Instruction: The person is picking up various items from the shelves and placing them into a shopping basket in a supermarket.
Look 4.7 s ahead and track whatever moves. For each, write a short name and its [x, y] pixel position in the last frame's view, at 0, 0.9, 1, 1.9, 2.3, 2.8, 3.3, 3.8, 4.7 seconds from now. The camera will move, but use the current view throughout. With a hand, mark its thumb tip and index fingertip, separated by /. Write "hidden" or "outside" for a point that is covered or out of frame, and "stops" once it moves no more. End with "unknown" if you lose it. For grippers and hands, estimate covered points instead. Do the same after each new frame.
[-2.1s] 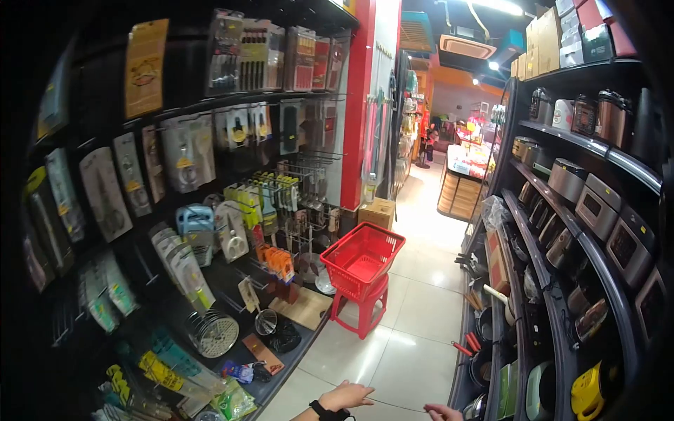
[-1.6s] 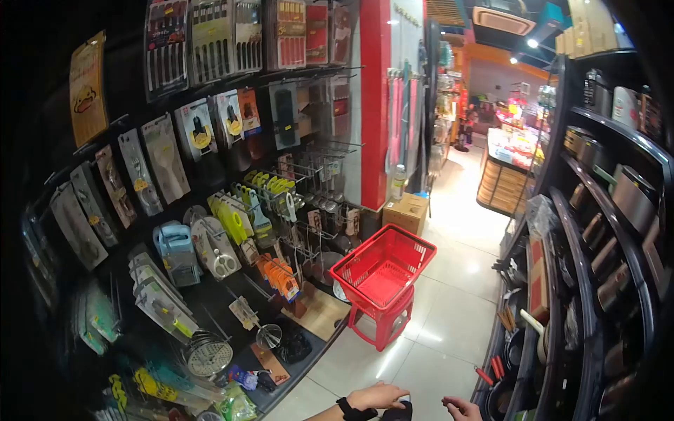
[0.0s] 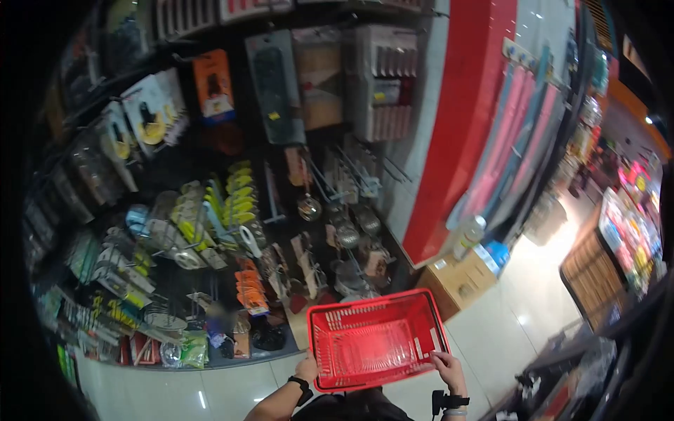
red plastic shopping basket: [377, 341] [373, 328] [373, 330] [381, 345] [379, 344] stops
bunch of steel ladles: [361, 202] [361, 202] [361, 202] [361, 202] [361, 202] [361, 202] [361, 202] [362, 193] [380, 219]
left hand: [323, 371]/[306, 353] [323, 368]/[317, 365] unknown
right hand: [436, 362]/[437, 359] [424, 323]/[443, 309] unknown

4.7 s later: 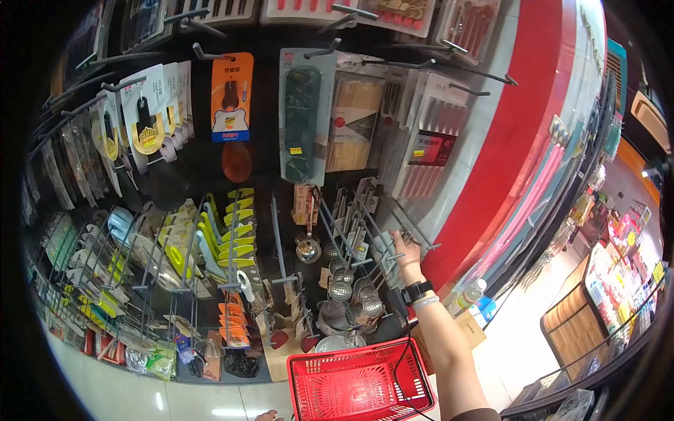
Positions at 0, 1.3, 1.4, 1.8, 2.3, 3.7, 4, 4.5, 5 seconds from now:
bunch of steel ladles: [385, 272] [393, 369] [393, 368] [392, 362] [394, 356] [390, 366] stops
bunch of perforated steel skimmers: [347, 258] [347, 258] [347, 258] [347, 258] [347, 258] [358, 290] [370, 313] [392, 355] [395, 370]
right hand: [396, 233]/[392, 234] [411, 347]/[408, 350] [411, 347]/[408, 349] [406, 345]/[415, 348] [411, 337]/[428, 336] [364, 237]/[356, 240] [376, 256]/[367, 260] [421, 320]/[412, 323] [420, 361]/[416, 364]

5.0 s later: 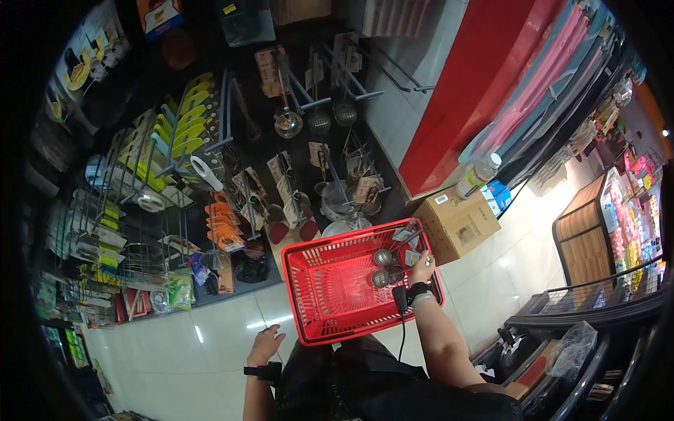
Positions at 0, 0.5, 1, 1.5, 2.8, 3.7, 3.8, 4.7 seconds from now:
white-handled whisk on green card: [206, 174] [206, 174] [206, 174] [206, 174] [206, 174] [205, 191] [204, 201] [347, 289]
left hand: [285, 336]/[279, 327] [285, 337]/[278, 328] [282, 330]/[276, 323] [273, 323]/[268, 317] [181, 182]/[158, 162] [179, 170]/[181, 159] [176, 178]/[178, 168] [313, 269]/[319, 259]
right hand: [428, 251]/[424, 255] [424, 256]/[436, 264] [430, 261]/[448, 265] [410, 288]/[412, 279] [375, 326]/[375, 313] [327, 320]/[330, 312] [315, 313]/[318, 304] [363, 290]/[367, 285]

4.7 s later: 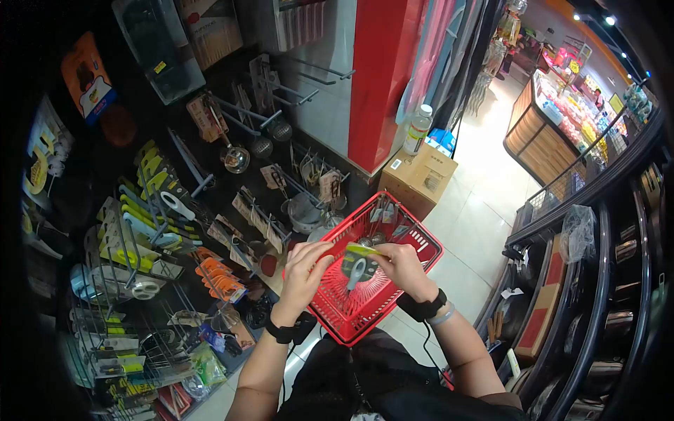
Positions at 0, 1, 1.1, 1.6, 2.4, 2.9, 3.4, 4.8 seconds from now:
white-handled whisk on green card: [358, 268] [311, 288] [309, 286] [313, 283] stops
bunch of carded whisks: [163, 189] [163, 189] [163, 189] [163, 189] [165, 181] [178, 163] [183, 197] [340, 262]
left hand: [325, 260]/[325, 249] [246, 324]/[244, 322] [240, 321]/[237, 319] [159, 255]/[147, 246] [158, 178]/[136, 176] [151, 167]/[146, 163] [152, 191]/[150, 183] [332, 260]/[329, 253]
right hand: [373, 259]/[374, 254] [310, 281]/[311, 281] [307, 279]/[307, 278] [309, 284]/[302, 270] [328, 282]/[328, 260] [354, 285]/[353, 276] [347, 287]/[345, 279] [394, 303]/[405, 284]

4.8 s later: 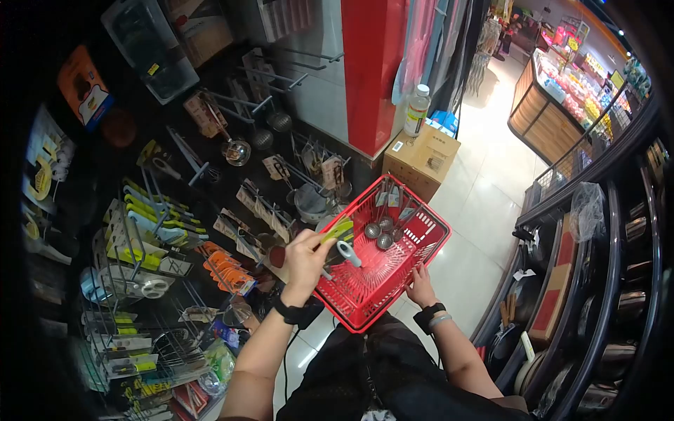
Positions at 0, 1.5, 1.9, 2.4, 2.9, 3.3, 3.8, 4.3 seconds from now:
bunch of carded whisks: [343, 245] [342, 295] stops
bunch of orange-carded wooden spatulas: [232, 274] [232, 274] [232, 273] [242, 282] [256, 296] [272, 312] [260, 291] [393, 256]
left hand: [334, 242]/[330, 236] [217, 292]/[207, 283] [224, 286]/[215, 272] [223, 282]/[222, 282] [233, 296]/[230, 295] [245, 316]/[242, 315] [219, 299]/[216, 289] [396, 241]/[398, 234]
right hand: [404, 286]/[413, 266] [403, 291]/[406, 276] [403, 291]/[407, 278] [403, 291]/[406, 278] [402, 291]/[405, 279] [402, 290]/[405, 279] [402, 290]/[405, 278] [406, 272]/[425, 232]

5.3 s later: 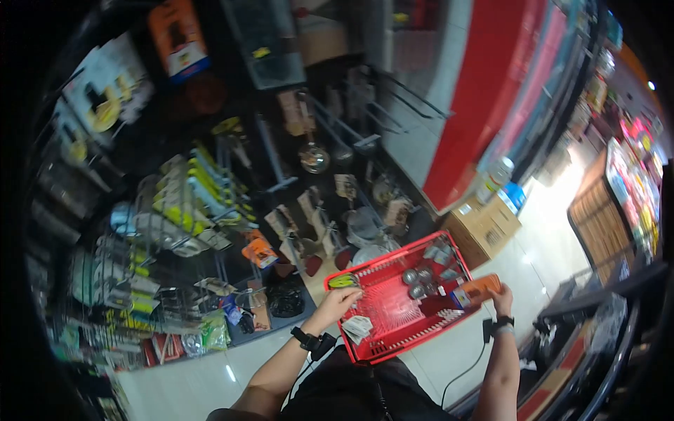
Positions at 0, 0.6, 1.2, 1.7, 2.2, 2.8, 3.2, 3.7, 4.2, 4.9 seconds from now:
bunch of orange-carded wooden spatulas: [472, 294] [474, 301] [472, 306] stops
bunch of green-handled carded peelers: [184, 213] [184, 213] [188, 207] [189, 212] [188, 249] [246, 318] [395, 321] [434, 309] [436, 304] [444, 316]
left hand: [357, 296]/[361, 294] [235, 276]/[234, 269] [185, 202]/[161, 187] [177, 200]/[173, 188] [164, 231]/[167, 225] [238, 299]/[244, 297] [404, 306]/[411, 295] [350, 304]/[352, 296] [295, 298]/[297, 291] [223, 188]/[202, 167]
right hand: [492, 297]/[500, 290] [492, 306]/[512, 292] [470, 325]/[495, 315] [460, 329]/[483, 315] [444, 323]/[460, 305] [389, 329]/[395, 302] [422, 319]/[423, 310] [447, 311]/[448, 314] [461, 320]/[467, 312] [465, 325]/[479, 316]

